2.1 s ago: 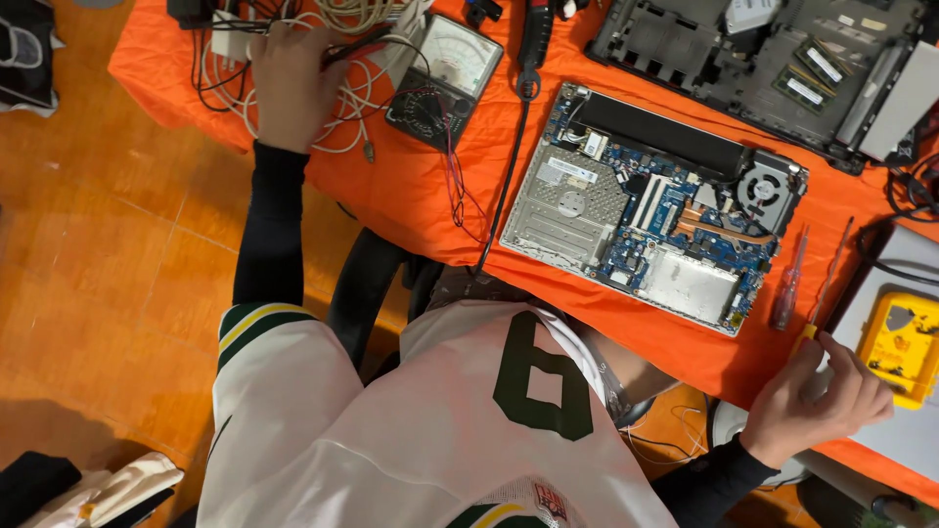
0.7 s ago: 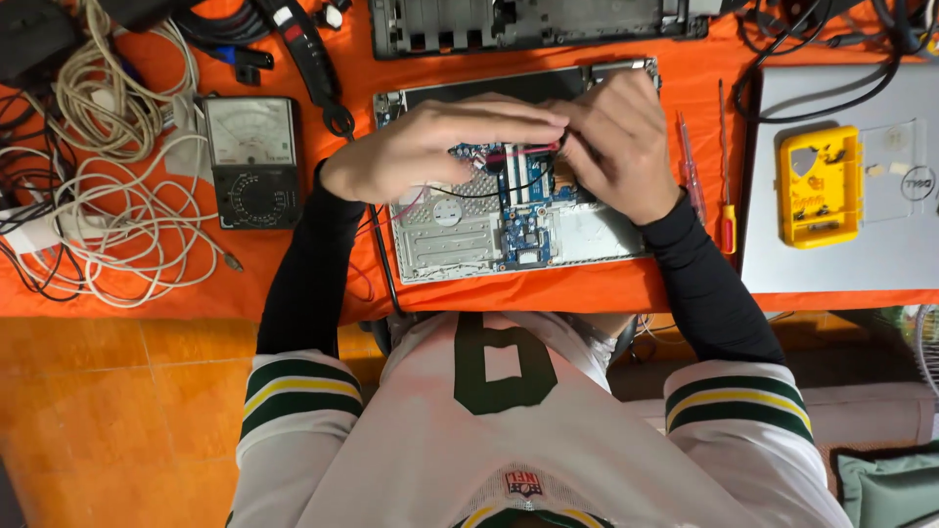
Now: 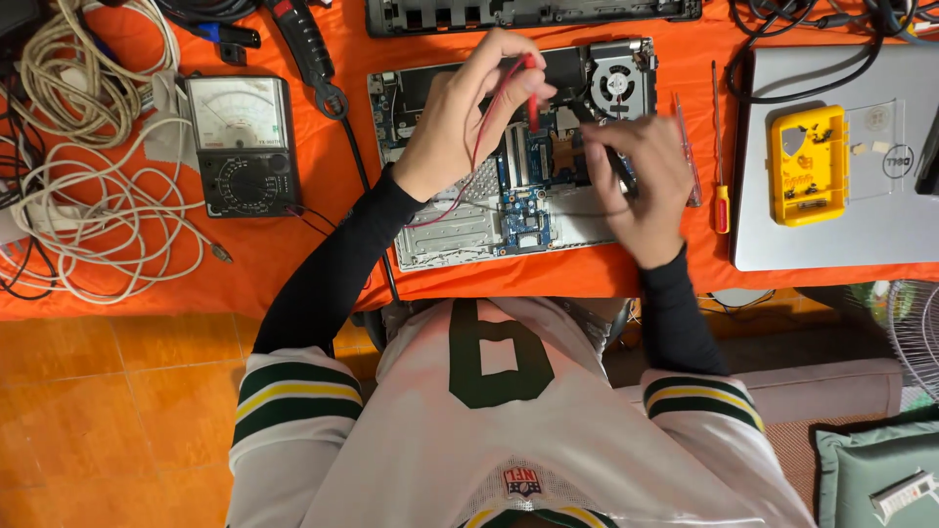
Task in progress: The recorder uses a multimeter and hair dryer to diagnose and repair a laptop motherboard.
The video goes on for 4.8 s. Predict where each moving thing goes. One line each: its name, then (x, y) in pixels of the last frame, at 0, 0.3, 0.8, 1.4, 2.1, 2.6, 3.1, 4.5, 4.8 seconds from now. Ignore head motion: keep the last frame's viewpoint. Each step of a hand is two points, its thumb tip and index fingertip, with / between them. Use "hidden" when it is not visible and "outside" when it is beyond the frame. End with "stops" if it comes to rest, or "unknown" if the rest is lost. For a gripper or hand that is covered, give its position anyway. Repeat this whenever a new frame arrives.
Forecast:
red multimeter probe: (531, 88) (526, 88) (534, 86) (542, 90) (551, 82) (549, 94) (548, 88) (539, 85) (534, 81)
black multimeter probe: (613, 155) (594, 196) (571, 202) (562, 209) (564, 210) (568, 219) (570, 222) (561, 221) (558, 219)
left hand: (538, 91)/(533, 72) (533, 74)/(535, 59) (547, 73)/(548, 47) (555, 103)/(556, 54) (564, 97)/(559, 65) (563, 108)/(561, 73) (565, 104)/(567, 69) (553, 104)/(557, 50) (553, 92)/(551, 42)
right hand: (593, 144)/(594, 135) (575, 177)/(574, 164) (552, 186)/(549, 177) (541, 190)/(536, 179) (545, 194)/(539, 183) (546, 200)/(544, 192) (546, 204)/(546, 200) (537, 204)/(538, 198) (535, 203)/(532, 194)

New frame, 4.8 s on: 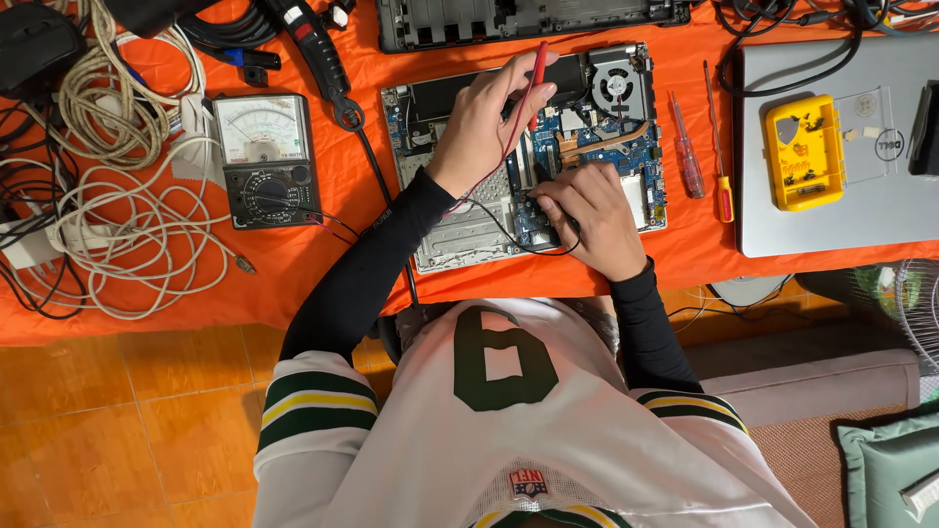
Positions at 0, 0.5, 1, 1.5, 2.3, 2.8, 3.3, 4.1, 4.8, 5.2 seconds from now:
right hand: (542, 200)/(538, 192) (540, 198)/(537, 188) (538, 197)/(537, 187) (542, 198)/(538, 188) (547, 206)/(548, 202) (544, 210)/(546, 199) (538, 212)/(533, 194) (537, 216)/(535, 202) (551, 227)/(540, 217) (533, 212)/(526, 192)

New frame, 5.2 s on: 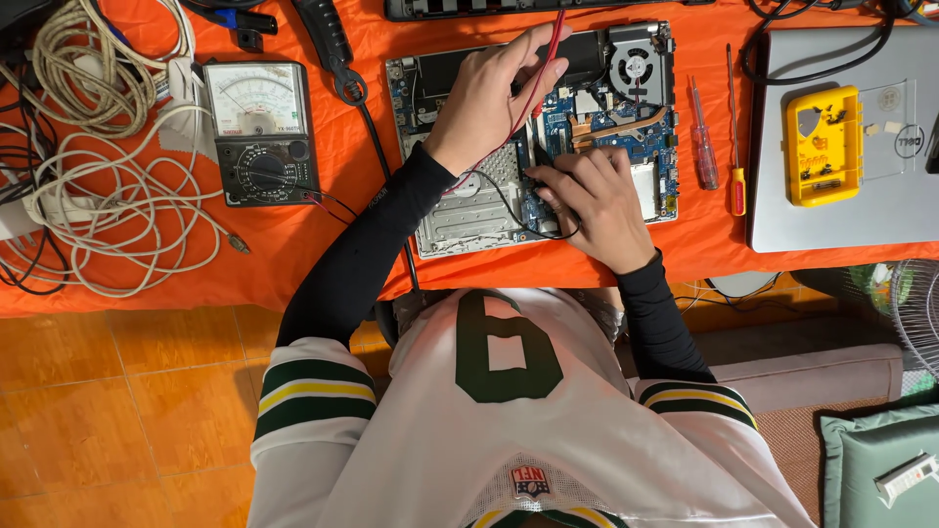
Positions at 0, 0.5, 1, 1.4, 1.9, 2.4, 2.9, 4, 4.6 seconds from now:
black multimeter probe: (562, 198) (571, 203) (579, 210) (579, 210) (565, 204) (572, 188) (584, 182) (557, 192) (566, 213)
right hand: (541, 192)/(535, 170) (546, 200)/(543, 186) (554, 207)/(553, 202) (554, 208)/(553, 204) (549, 204)/(543, 191) (547, 181)/(540, 166) (559, 174)/(549, 169) (540, 185)/(534, 172) (548, 203)/(541, 194)

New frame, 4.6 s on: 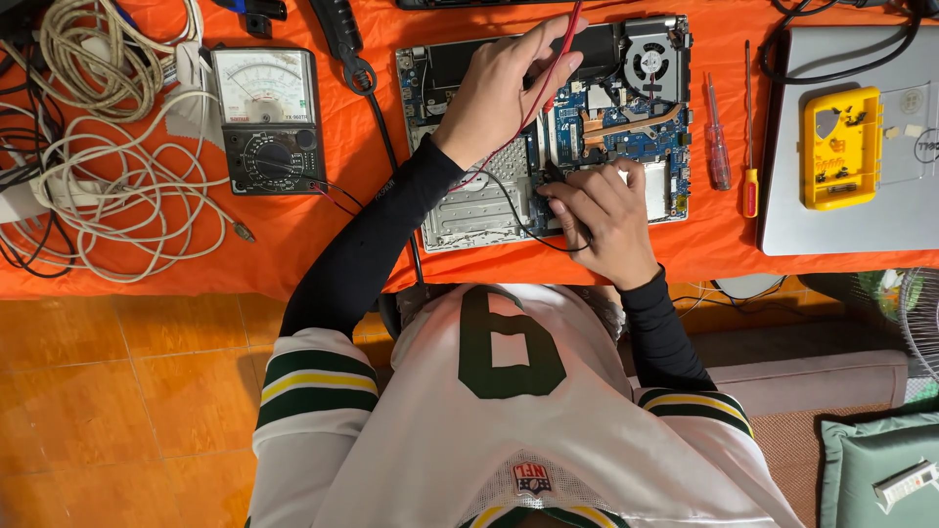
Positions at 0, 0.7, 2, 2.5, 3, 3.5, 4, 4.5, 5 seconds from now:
right hand: (554, 199)/(547, 190) (552, 198)/(546, 189) (549, 185)/(543, 171) (548, 190)/(541, 176) (552, 216)/(545, 202) (563, 199)/(558, 187) (558, 194)/(552, 180) stops

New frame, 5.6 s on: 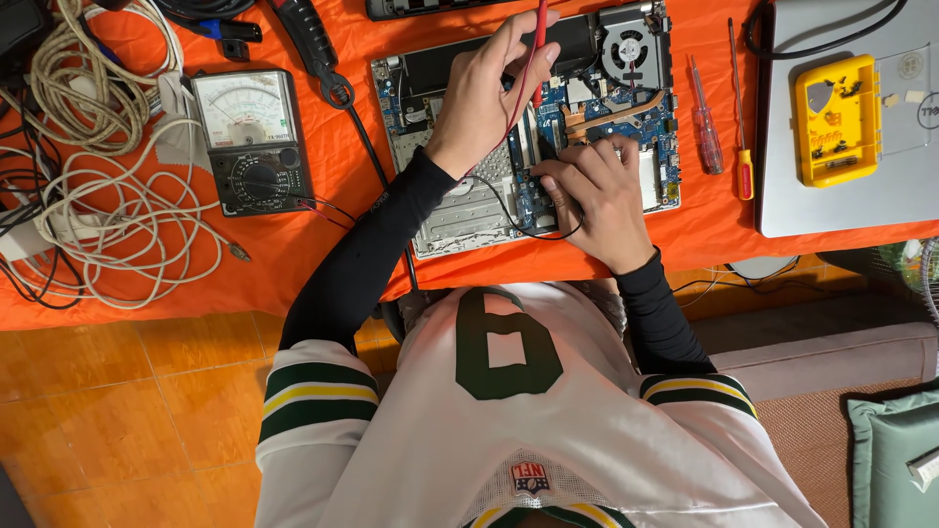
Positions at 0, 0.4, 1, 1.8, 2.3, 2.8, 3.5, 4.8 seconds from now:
left hand: (556, 57)/(550, 11) (559, 59)/(554, 14) (555, 62)/(550, 21) (550, 53)/(542, 1) (548, 52)/(546, 9) (553, 57)/(552, 9) (552, 58)/(550, 10) (542, 50)/outside
right hand: (545, 179)/(540, 170) (545, 178)/(540, 171) (544, 181)/(541, 176) (545, 189)/(545, 187) (539, 187)/(540, 178) (537, 184)/(540, 176) (537, 185)/(542, 177) (539, 195)/(540, 195)

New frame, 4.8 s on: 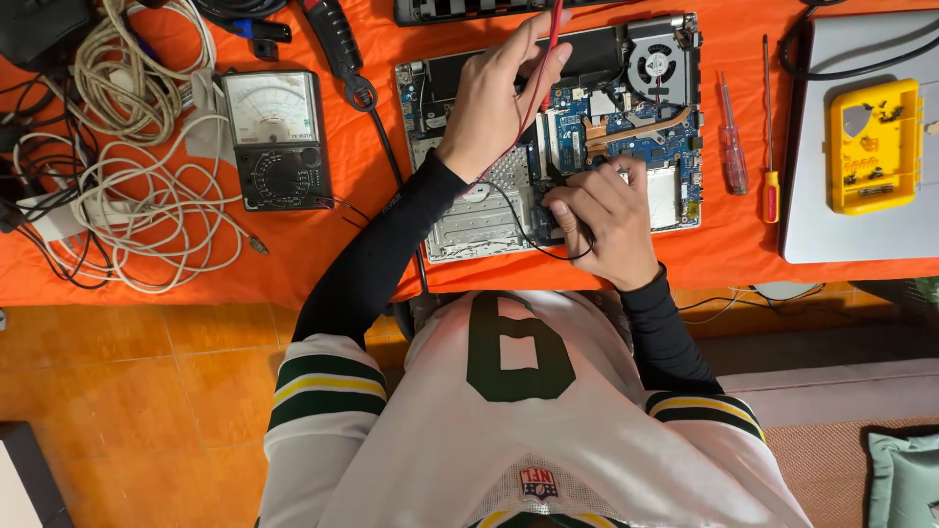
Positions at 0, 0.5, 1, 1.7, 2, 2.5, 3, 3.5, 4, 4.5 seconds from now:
red multimeter probe: (552, 44) (555, 53) (595, 176) (534, 183) (170, 166) hidden hidden hidden hidden hidden
black multimeter probe: (575, 216) (575, 213) (612, 200) (534, 193) (226, 131) (164, 134) (150, 164) stops
left hand: (566, 56)/(560, 3) (566, 62)/(560, 17) (594, 176)/(598, 156) (528, 233)/(538, 217) (181, 166)/(143, 170) (102, 150)/(71, 148) (291, 189)/(242, 125) (458, 150)/(450, 92) (458, 125)/(441, 98) (456, 126)/(433, 99)
right hand: (554, 201)/(555, 201) (553, 201)/(553, 203) (588, 182)/(599, 156) (551, 199)/(573, 162) (554, 201)/(559, 182) (566, 203)/(558, 188) (573, 197)/(566, 185) outside outside outside

